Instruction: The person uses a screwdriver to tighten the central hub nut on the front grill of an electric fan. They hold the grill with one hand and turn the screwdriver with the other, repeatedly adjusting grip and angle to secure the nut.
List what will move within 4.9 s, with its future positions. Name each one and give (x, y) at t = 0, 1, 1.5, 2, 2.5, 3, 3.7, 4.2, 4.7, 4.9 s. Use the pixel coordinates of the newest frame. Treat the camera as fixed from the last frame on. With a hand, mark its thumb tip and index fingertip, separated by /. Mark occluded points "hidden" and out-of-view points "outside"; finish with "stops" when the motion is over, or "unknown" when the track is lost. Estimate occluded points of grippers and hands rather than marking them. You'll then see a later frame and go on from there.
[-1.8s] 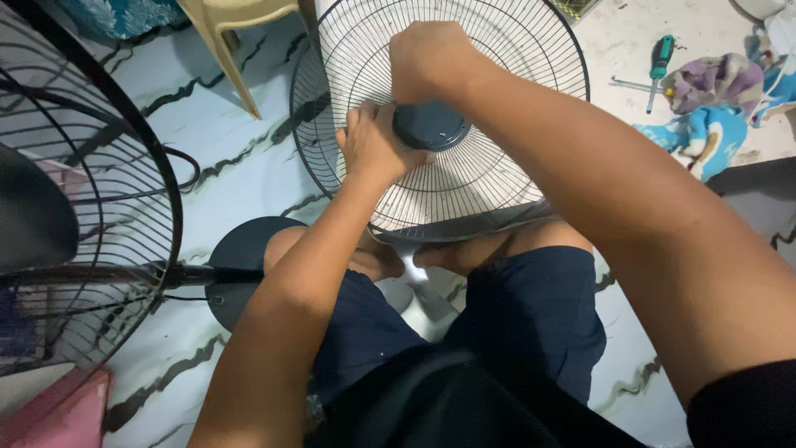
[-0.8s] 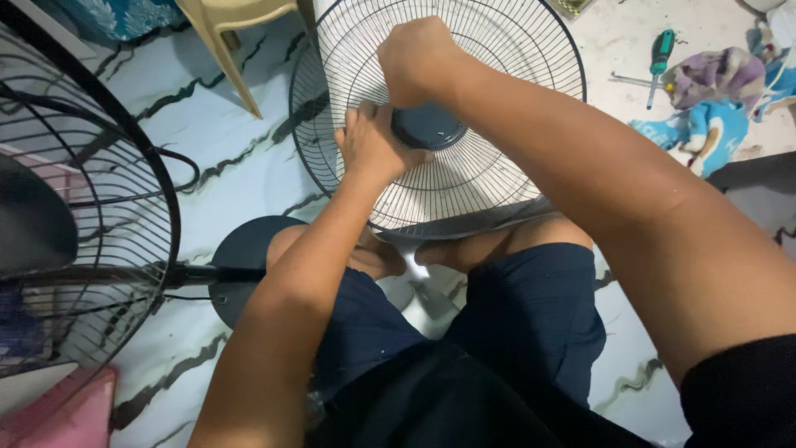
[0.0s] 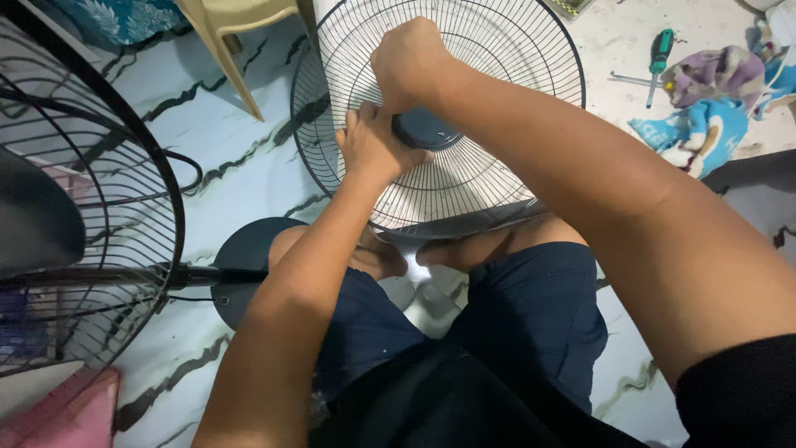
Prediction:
left hand: (430, 163)/(400, 109) (384, 104)/(380, 105) (389, 85)/(385, 81) (391, 81)/(382, 84) (386, 89)/(385, 81) (390, 81)/(382, 82) (400, 84)/(395, 83) (378, 112)/(372, 110) stops
right hand: (400, 102)/(407, 81) (368, 52)/(364, 49) (355, 41)/(375, 31) (363, 55)/(381, 50) (369, 66)/(377, 47) (361, 46)/(387, 41) (392, 68)/(388, 45) (383, 90)/(383, 45) (375, 64)/(384, 40) (384, 84)/(377, 53)

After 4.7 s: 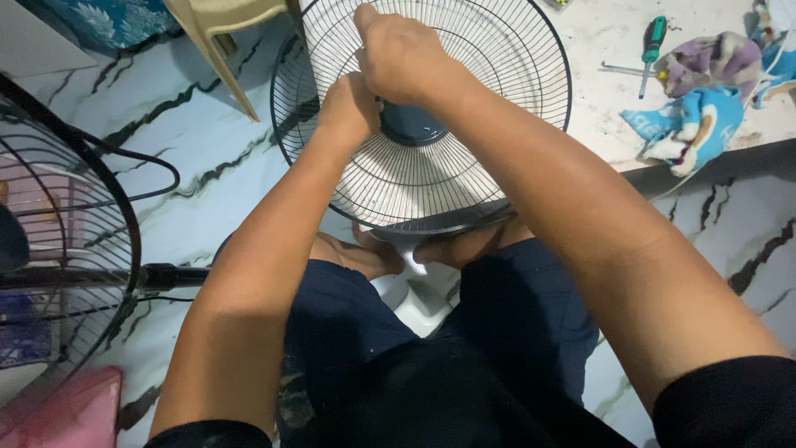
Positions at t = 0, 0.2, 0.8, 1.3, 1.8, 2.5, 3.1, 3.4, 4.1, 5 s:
slim teal-handled screwdriver: hidden hidden hidden hidden hidden hidden (412, 59) (429, 81) (447, 86) (468, 100)
left hand: (374, 103)/(368, 96) (370, 104)/(372, 99) (373, 107)/(370, 97) (372, 107)/(369, 102) (374, 105)/(373, 99) (373, 106)/(372, 94) (376, 108)/(377, 100) (376, 105)/(370, 101) (410, 107)/(409, 103) (381, 118)/(389, 101)
right hand: (366, 54)/(375, 29) (376, 75)/(368, 43) (364, 58)/(370, 38) (347, 52)/(364, 35) (365, 70)/(364, 41) (375, 80)/(370, 50) (421, 36)/(427, 33) (455, 75)/(459, 75) (470, 97)/(475, 89) (492, 107)/(490, 100)

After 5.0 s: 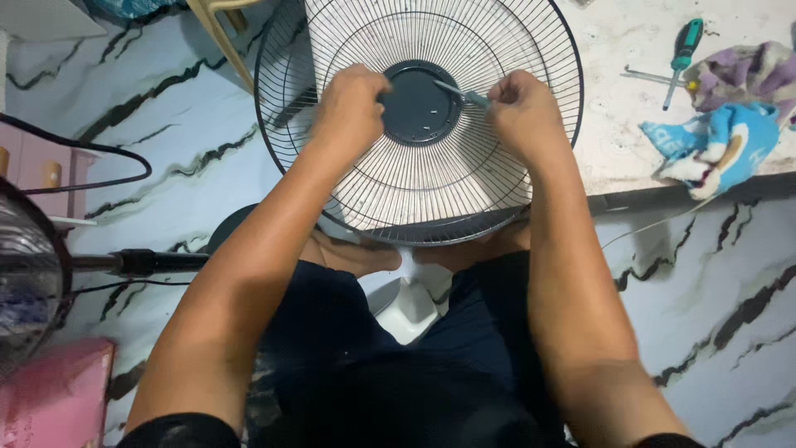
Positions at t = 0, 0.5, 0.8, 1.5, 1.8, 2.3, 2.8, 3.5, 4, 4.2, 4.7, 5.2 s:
round black wire fan grill: (418, 102) (409, 100) (409, 93) (420, 89) (424, 96) (424, 94) (422, 95) (424, 97) (427, 97) (430, 98) (412, 101) (436, 93)
slim teal-handled screwdriver: (470, 96) (467, 107) (468, 94) (500, 92) (507, 95) (498, 102) (502, 121) stops
left hand: (378, 110)/(387, 92) (356, 112)/(353, 99) (356, 105)/(359, 89) (365, 98)/(372, 85) (361, 91)/(359, 81) (371, 109)/(382, 94) (390, 132)/(383, 93) (355, 100)/(350, 75) (353, 98)/(339, 74) (361, 110)/(359, 81) (436, 136)/(427, 85) (501, 149)/(494, 103)
right hand: (495, 106)/(493, 98) (482, 119)/(491, 112) (485, 108)/(489, 101) (511, 107)/(522, 100) (515, 112)/(528, 105) (504, 118)/(514, 100) (426, 182)/(431, 163) (530, 98)/(535, 78) (546, 108)/(543, 90) (541, 108)/(546, 84) (538, 110)/(553, 73) (580, 111)/(607, 64)

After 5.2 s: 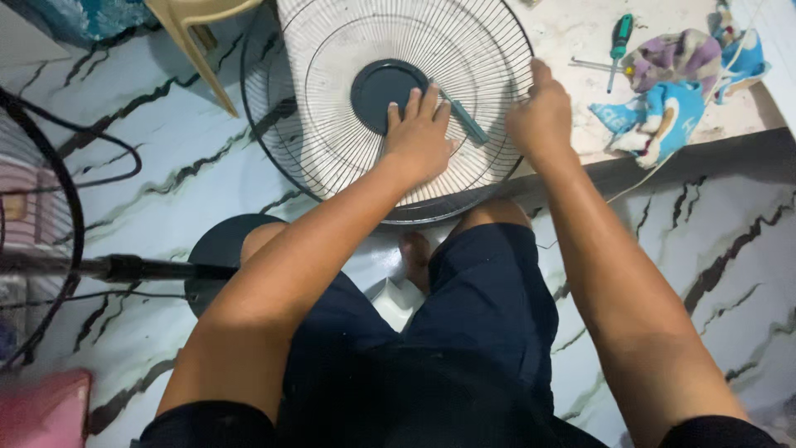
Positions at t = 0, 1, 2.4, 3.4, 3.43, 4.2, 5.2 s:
round black wire fan grill: (389, 96) (388, 78) (402, 95) (391, 97) stops
left hand: (455, 141)/(444, 101) (475, 138)/(470, 88) (464, 153)/(415, 106) (461, 149)/(409, 107) (461, 149)/(409, 107) (459, 151)/(408, 110) (457, 151)/(403, 110)
right hand: (520, 100)/(536, 56) (517, 110)/(520, 94) (520, 123)/(520, 111) (514, 117)/(513, 104) (513, 116)/(513, 103) (508, 113)/(508, 101) (510, 111)/(508, 101)

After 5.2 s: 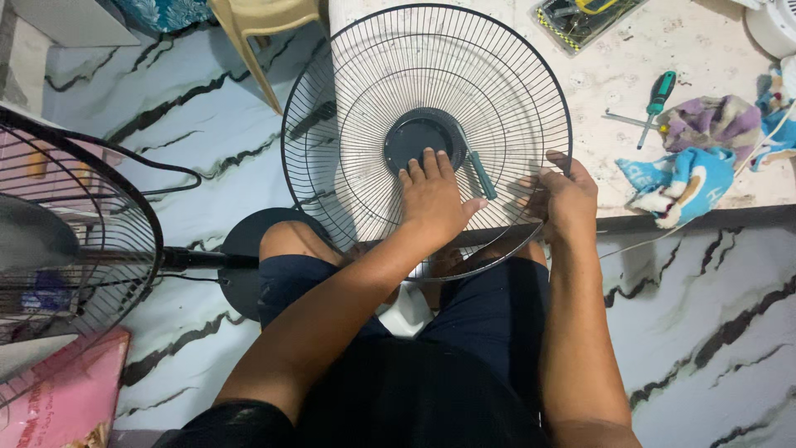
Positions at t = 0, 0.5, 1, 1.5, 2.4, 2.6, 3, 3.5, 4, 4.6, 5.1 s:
right hand: (545, 169)/(545, 157) (544, 170)/(545, 154) (548, 166)/(548, 151) (545, 158)/(544, 143) (547, 156)/(545, 142) (548, 155)/(545, 142) (547, 155)/(546, 142) (548, 153)/(546, 142) (549, 156)/(547, 144) (548, 157)/(548, 140) (548, 150)/(547, 133)

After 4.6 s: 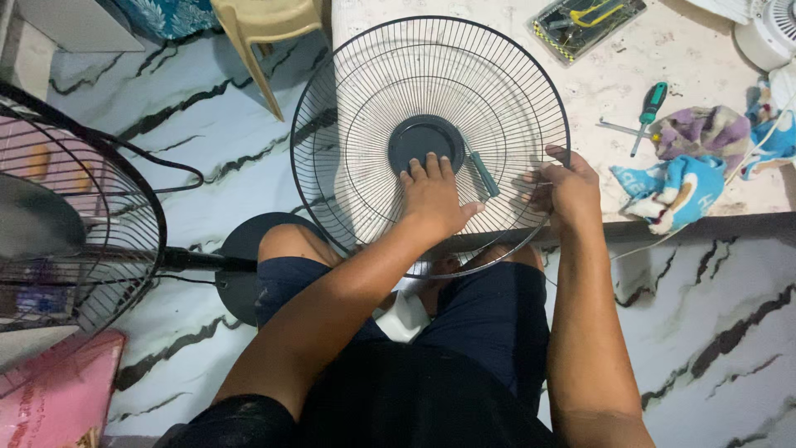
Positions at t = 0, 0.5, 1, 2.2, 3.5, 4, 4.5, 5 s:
left hand: (481, 207)/(441, 158) (482, 204)/(441, 158) (482, 204)/(443, 157) (482, 205)/(440, 155) (481, 207)/(439, 155) (476, 205)/(437, 152) (464, 213)/(436, 161) (462, 212)/(439, 160)
right hand: (546, 166)/(545, 150) (546, 159)/(545, 143) (548, 158)/(547, 144) (550, 161)/(546, 146) (550, 162)/(547, 148) (548, 161)/(546, 149) (567, 161)/(574, 153) (495, 178)/(507, 162)

